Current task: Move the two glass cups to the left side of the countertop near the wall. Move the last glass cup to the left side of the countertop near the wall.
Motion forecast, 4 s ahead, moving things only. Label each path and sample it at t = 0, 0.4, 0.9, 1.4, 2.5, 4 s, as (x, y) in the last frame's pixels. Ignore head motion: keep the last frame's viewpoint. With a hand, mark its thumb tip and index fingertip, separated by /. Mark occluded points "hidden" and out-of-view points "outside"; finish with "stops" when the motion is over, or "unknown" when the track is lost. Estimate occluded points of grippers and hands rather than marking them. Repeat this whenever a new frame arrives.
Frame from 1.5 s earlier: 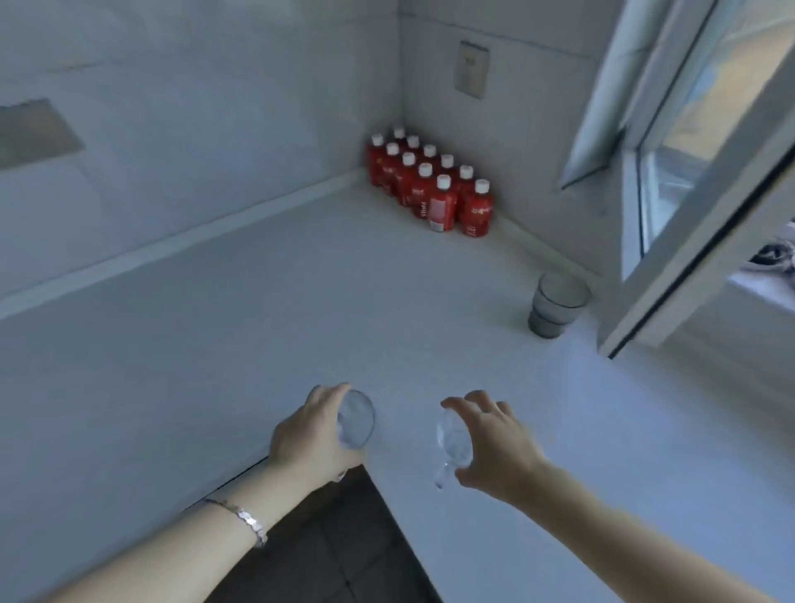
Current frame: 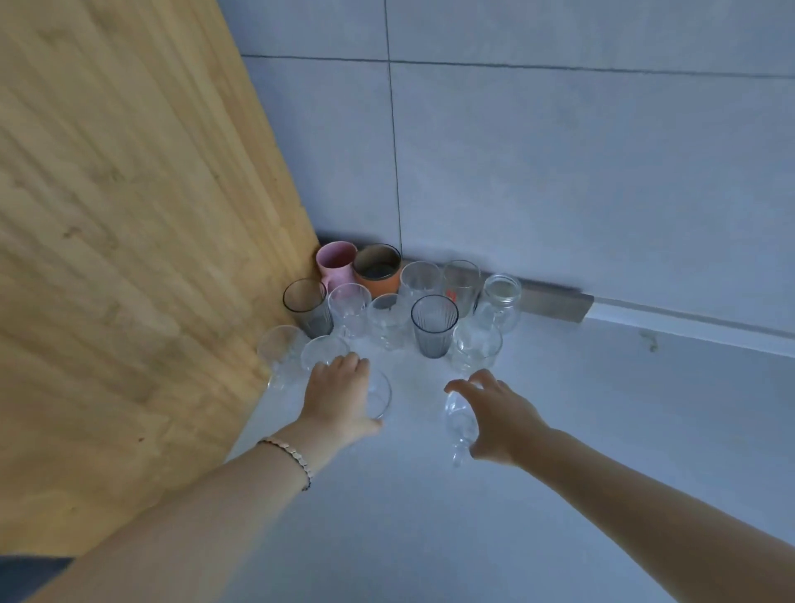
clear glass cup: (371, 395) (379, 370) (380, 371) hidden hidden hidden
clear glass cup with handle: (461, 421) (417, 390) (424, 383) stops
left hand: (384, 417)/(366, 368) (388, 386)/(387, 336) (370, 422)/(367, 370) (401, 404)/(400, 365) unknown
right hand: (469, 443)/(443, 382) (420, 405)/(403, 358) (400, 398)/(448, 370) (437, 448)/(462, 426) unknown

